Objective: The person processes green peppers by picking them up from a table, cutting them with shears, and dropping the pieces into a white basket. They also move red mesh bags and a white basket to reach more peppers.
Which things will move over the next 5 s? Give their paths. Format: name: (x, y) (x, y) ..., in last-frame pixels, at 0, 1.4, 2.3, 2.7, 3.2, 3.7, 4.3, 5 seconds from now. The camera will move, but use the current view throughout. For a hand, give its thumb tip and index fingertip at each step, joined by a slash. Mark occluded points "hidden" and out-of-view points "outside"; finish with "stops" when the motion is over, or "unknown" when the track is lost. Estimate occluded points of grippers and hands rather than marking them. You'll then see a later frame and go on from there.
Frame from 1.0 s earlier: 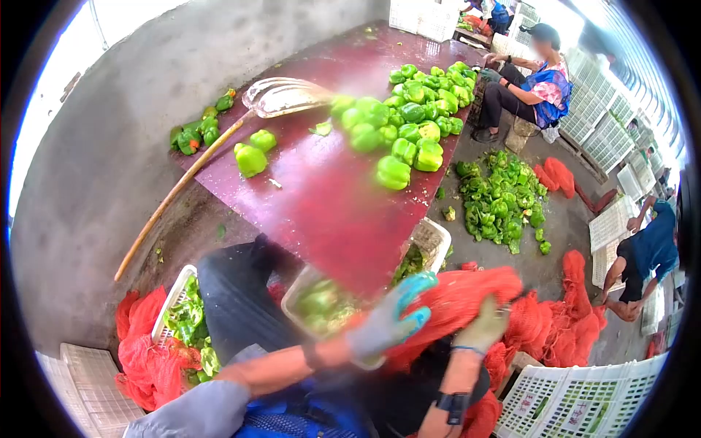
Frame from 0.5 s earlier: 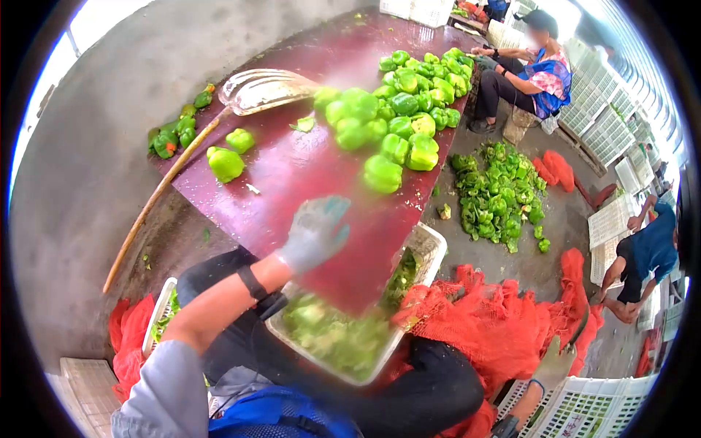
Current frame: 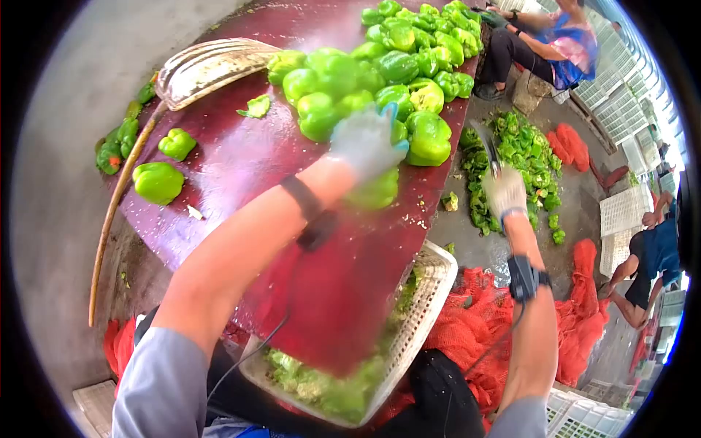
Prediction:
curved knife: (490, 151) (418, 232) hidden hidden hidden (295, 308) (285, 290) (303, 306)
green bell pepper: (372, 188) (225, 279) (251, 319) (250, 319) (247, 333) (224, 364) (218, 301) (150, 257)
green pepper stem end: hidden hidden hidden hidden hidden (277, 307) (305, 300) (309, 319)
green bell pepper: (394, 134) (350, 248) stops
left hand: (401, 146)/(393, 109) (223, 272)/(232, 241) (266, 330)/(231, 287) (263, 323)/(236, 290) (242, 325)/(238, 303) (211, 341)/(231, 329) (237, 296)/(228, 274) (171, 251)/(156, 231)
right hand: (490, 170)/(493, 177) (386, 265)/(397, 259) (287, 349)/(294, 344) (272, 341)/(283, 335) (282, 335)/(287, 333) (292, 335)/(300, 334) (281, 308)/(297, 293) (293, 334)/(316, 316)

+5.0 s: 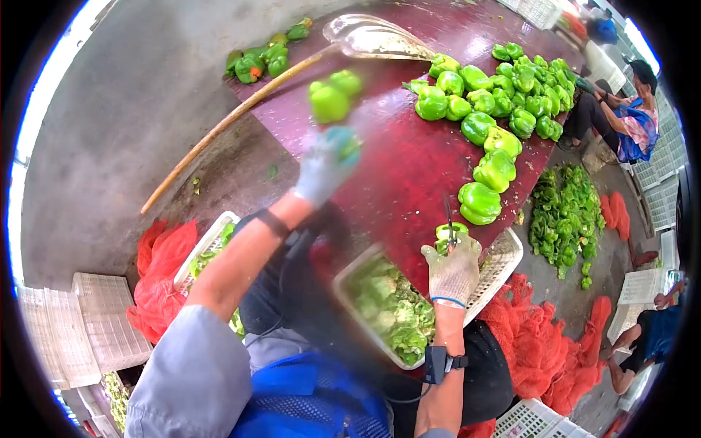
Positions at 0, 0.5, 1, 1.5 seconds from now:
curved knife: (450, 224) (448, 228) (437, 249) (400, 300)
green bell pepper: (345, 146) (231, 189) (204, 264) hidden
green pepper stem end: (450, 235) (442, 248) (411, 280) (369, 324)
left hand: (357, 151)/(350, 131) (243, 188)/(235, 171) (210, 261)/(205, 243) (371, 331)/(380, 296)
right hand: (432, 245)/(455, 235) (439, 254)/(453, 245) (414, 287)/(418, 271) (379, 331)/(387, 307)

